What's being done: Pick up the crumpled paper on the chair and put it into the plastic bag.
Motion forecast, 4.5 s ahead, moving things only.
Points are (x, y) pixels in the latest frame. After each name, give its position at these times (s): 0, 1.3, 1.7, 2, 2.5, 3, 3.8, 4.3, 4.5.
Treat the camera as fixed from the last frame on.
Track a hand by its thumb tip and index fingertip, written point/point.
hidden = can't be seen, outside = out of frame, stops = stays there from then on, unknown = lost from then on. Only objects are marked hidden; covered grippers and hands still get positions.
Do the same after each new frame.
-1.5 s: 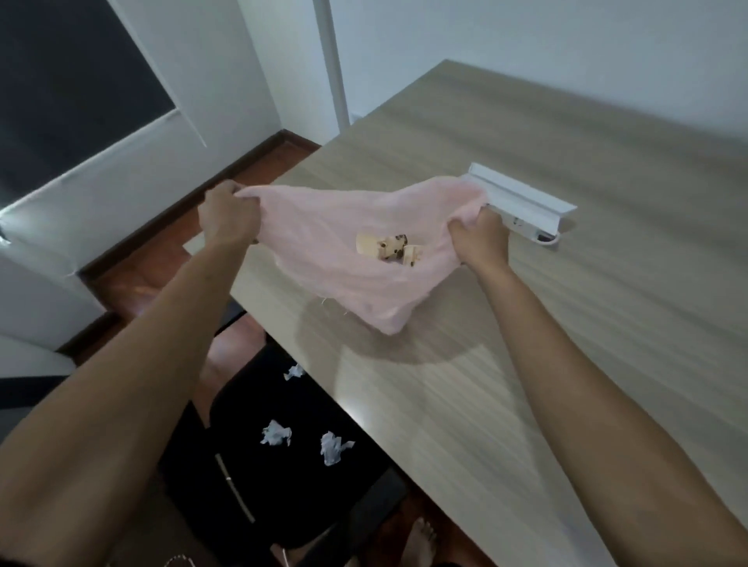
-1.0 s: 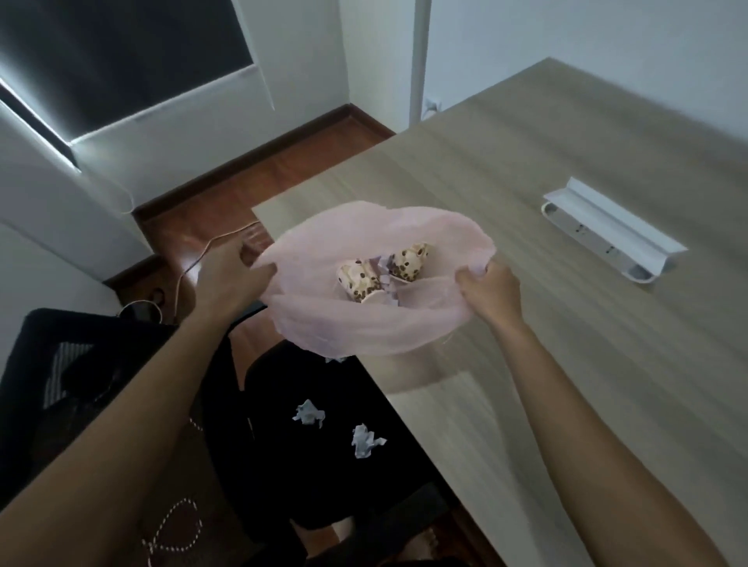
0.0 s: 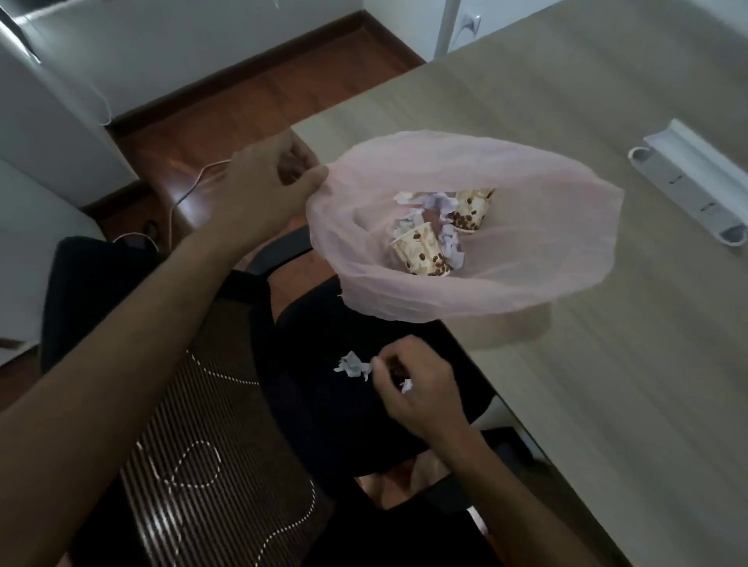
pink plastic bag: (462, 226) (454, 232) (440, 220) (442, 221) (442, 223) (441, 226) (415, 231) (383, 227) (399, 225)
crumpled white paper: (352, 366) (379, 323) (436, 239) (436, 239) (436, 239) (436, 239) hidden hidden hidden
crumpled white paper: (406, 385) (406, 385) (406, 385) (406, 385) (404, 378) (401, 370) (453, 245) stops
small crumpled white paper: (383, 306) (383, 306) (383, 306) (383, 306) (383, 306) (383, 306) (383, 306) (375, 321) (371, 351)
left hand: (326, 169)/(316, 172) (328, 187)/(330, 184) (306, 164)/(307, 164) (314, 167)/(315, 168) unknown
right hand: (378, 354)/(385, 364) (377, 346)/(389, 312) (454, 232)/(456, 206) (363, 375)/(363, 367) unknown

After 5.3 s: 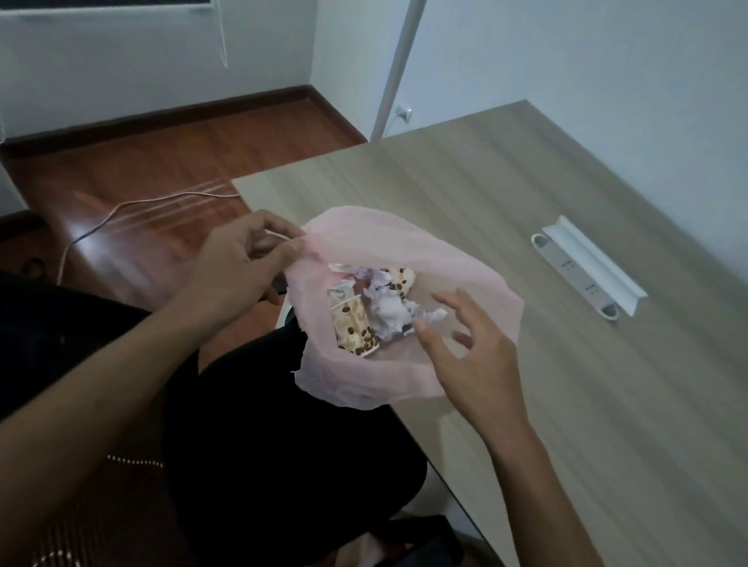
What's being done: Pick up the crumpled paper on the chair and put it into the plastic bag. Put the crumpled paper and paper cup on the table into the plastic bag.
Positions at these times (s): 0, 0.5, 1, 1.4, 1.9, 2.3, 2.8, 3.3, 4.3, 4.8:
pink plastic bag: (395, 306) (397, 315) (483, 294) (627, 361) (698, 446) stops
small crumpled white paper: (351, 386) (394, 358) hidden hidden hidden hidden hidden hidden hidden hidden
black mesh office chair: (205, 438) (205, 438) (205, 438) (205, 438) (205, 438) (205, 438) (229, 510) (266, 468) (331, 391) (341, 409)
left hand: (299, 242)/(301, 241) (300, 246)/(302, 247) (393, 211)/(391, 211) (584, 273)/(577, 273) (676, 339)/(662, 324) (531, 332)/(508, 306) (59, 531)/(74, 453) (146, 488)/(117, 472) (370, 315)/(326, 316) (436, 366)/(401, 342)
right hand: (416, 323)/(428, 293) (501, 327)/(495, 332) (645, 281)/(624, 293) outside outside (735, 442)/outside outside outside (376, 541)/(435, 525) (672, 558)/(634, 550)

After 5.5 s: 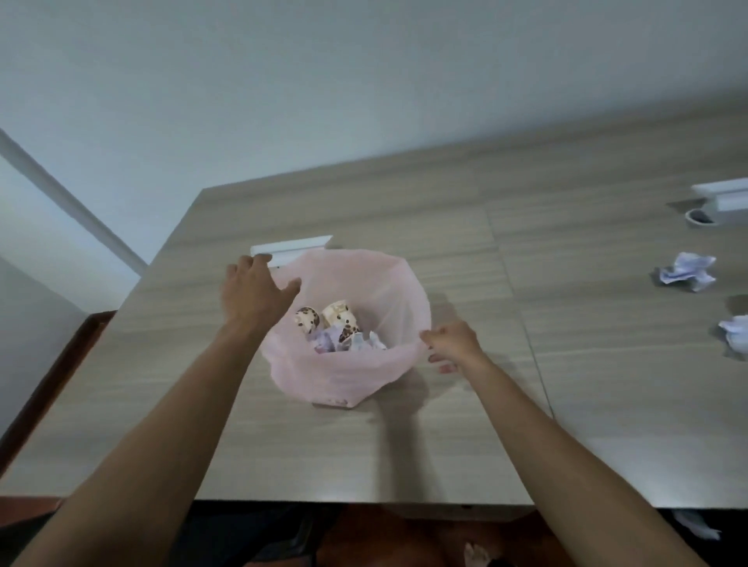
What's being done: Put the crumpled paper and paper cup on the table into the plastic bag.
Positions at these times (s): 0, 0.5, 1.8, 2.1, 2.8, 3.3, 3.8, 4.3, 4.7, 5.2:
pink plastic bag: (346, 325) (424, 306) (663, 301) (666, 299) (664, 300) (673, 301) (671, 305) (667, 305) (679, 304) (672, 302)
crumpled white paper: (735, 334) (735, 334) hidden outside (628, 291) (628, 291) (628, 291) hidden hidden hidden
crumpled white paper: (687, 271) (687, 271) (687, 271) (687, 271) (687, 271) (676, 271) (691, 263) (625, 279) hidden hidden
left hand: (296, 280)/(264, 259) (391, 226)/(381, 229) (646, 212)/(635, 215) (651, 208)/(644, 212) (655, 206)/(657, 208) (651, 209)/(654, 211) (651, 213)/(652, 216) (662, 204)/(663, 208) (671, 207)/(674, 209) (661, 204)/(660, 208)
right hand: (422, 334)/(425, 342) (523, 308)/(525, 311) (745, 326)/(737, 317) (746, 334)/(740, 329) (696, 250)/(693, 243) (687, 262)/(688, 263) (724, 252)/(738, 256) (680, 269)/(683, 270) outside outside

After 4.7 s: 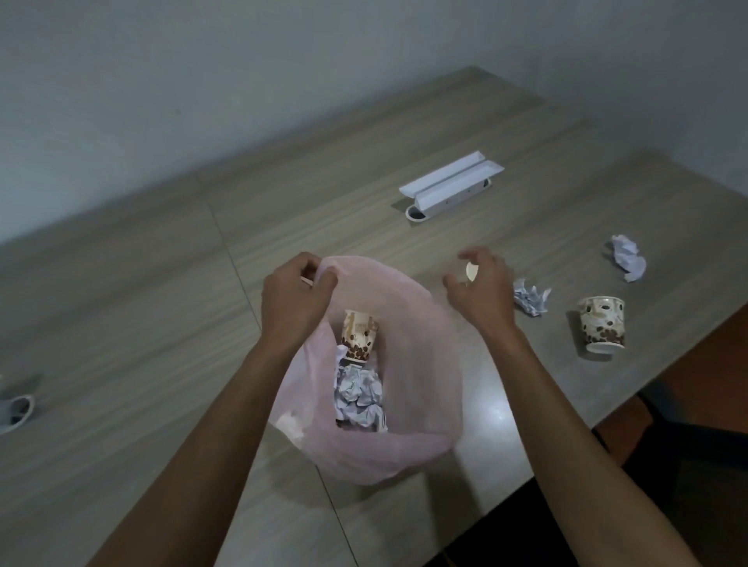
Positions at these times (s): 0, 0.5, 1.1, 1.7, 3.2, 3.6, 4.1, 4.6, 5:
pink plastic bag: (372, 369) (369, 366) (355, 370) (393, 364) (481, 361) (481, 357) (485, 352) (481, 367) (456, 377)
coffee-bean print paper cup: (475, 275) (476, 281) (367, 338) (459, 413) stops
coffee-bean print paper cup: (603, 324) (603, 324) (603, 324) (603, 324) (455, 328) (436, 343) stops
crumpled white paper: (531, 298) (531, 298) (531, 298) (531, 298) (531, 298) (531, 298) (547, 308) (515, 327) (476, 375)
left hand: (329, 271)/(331, 274) (321, 269)/(321, 273) (306, 263)/(308, 268) (352, 260)/(355, 265) (444, 249)/(445, 254) (438, 254)/(440, 260) (452, 257)/(452, 262) (447, 265)/(449, 269) (413, 282)/(414, 288)
right hand: (446, 277)/(456, 259) (470, 298)/(470, 290) (382, 351)/(377, 334) (490, 369)/(492, 371) (506, 346)/(499, 339) (555, 283)/(554, 282) (537, 316)/(538, 310) (514, 332)/(506, 301) (542, 404)/(548, 411)

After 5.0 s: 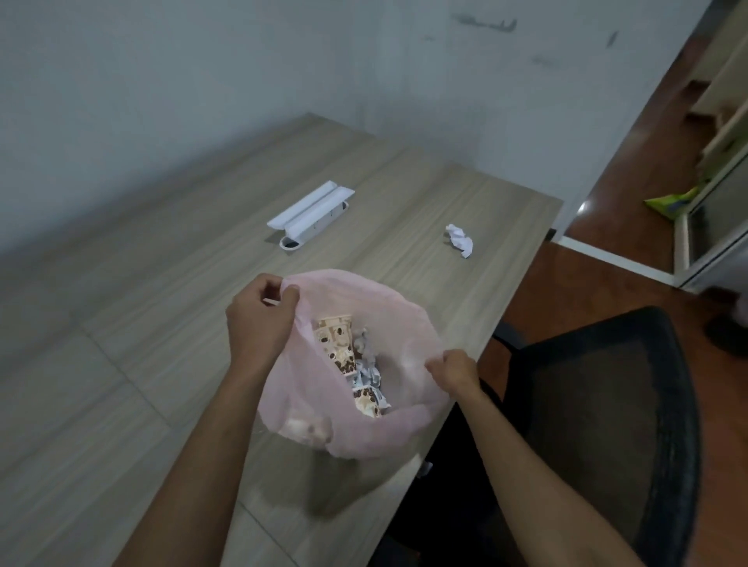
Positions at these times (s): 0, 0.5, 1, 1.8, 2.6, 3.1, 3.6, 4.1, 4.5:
pink plastic bag: (353, 362) (363, 307) (400, 319) (429, 316) (427, 314) (424, 312) (411, 328) (415, 323) (417, 329)
crumpled white paper: (459, 241) (459, 241) (459, 241) (457, 232) (450, 265) (459, 220) (423, 311) hidden hidden
left hand: (290, 288)/(292, 292) (233, 278)/(234, 285) (334, 266)/(331, 273) (393, 266)/(396, 270) (389, 267)/(393, 271) (378, 260)/(377, 268) (363, 264)/(368, 271) (389, 269)/(373, 274) (411, 326)/(356, 320)
right hand: (428, 364)/(435, 369) (472, 239)/(470, 255) (481, 265)/(485, 275) (453, 251)/(451, 239) (471, 281)/(467, 284) (481, 214)/(488, 214) (440, 319)/(444, 315) (451, 312)/(433, 311) (531, 364)/(522, 359)

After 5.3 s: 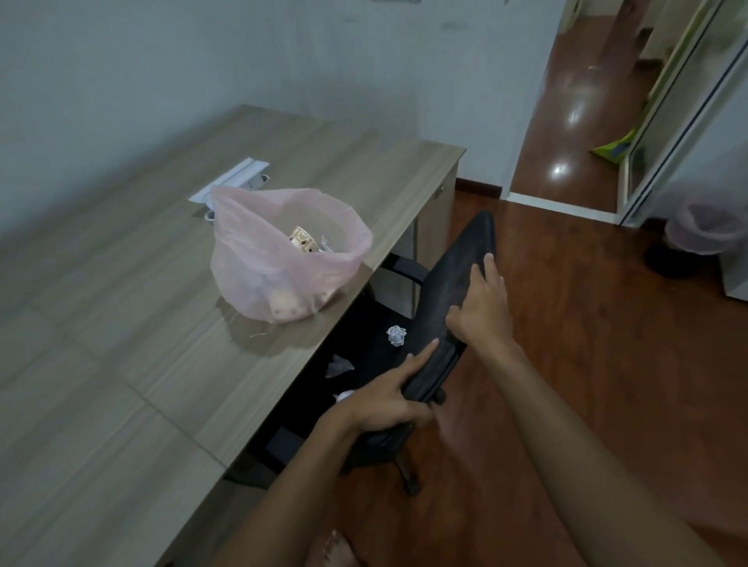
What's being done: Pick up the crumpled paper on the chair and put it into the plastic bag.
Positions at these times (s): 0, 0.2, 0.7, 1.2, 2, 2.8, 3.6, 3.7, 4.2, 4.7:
pink plastic bag: (288, 251) (288, 251) (288, 251) (288, 251) (287, 254) (297, 238) (320, 263) (318, 267) (316, 271) (309, 260)
black mesh office chair: (397, 351) (408, 362) (467, 372) (496, 383) stops
crumpled white paper: hidden hidden (410, 311) (410, 311) (410, 311) (410, 311) (410, 311) (413, 305) (401, 341) (364, 236)
left hand: (432, 421)/(444, 342) (483, 449)/(487, 358) (625, 497)/(604, 393) (638, 435)/(580, 376) (294, 206)/(274, 183) (268, 161)/(269, 162) (283, 200)/(284, 201) (285, 207)/(285, 207) (286, 220)/(289, 215) (281, 207)/(286, 199)
right hand: (455, 310)/(479, 262) (488, 326)/(510, 274) (603, 353)/(617, 307) (607, 335)/(653, 297) (336, 238)/(359, 260) (344, 274)/(347, 284) (383, 311)/(397, 312) (389, 312)/(403, 303) (393, 332)/(397, 340) (347, 233)/(354, 220)

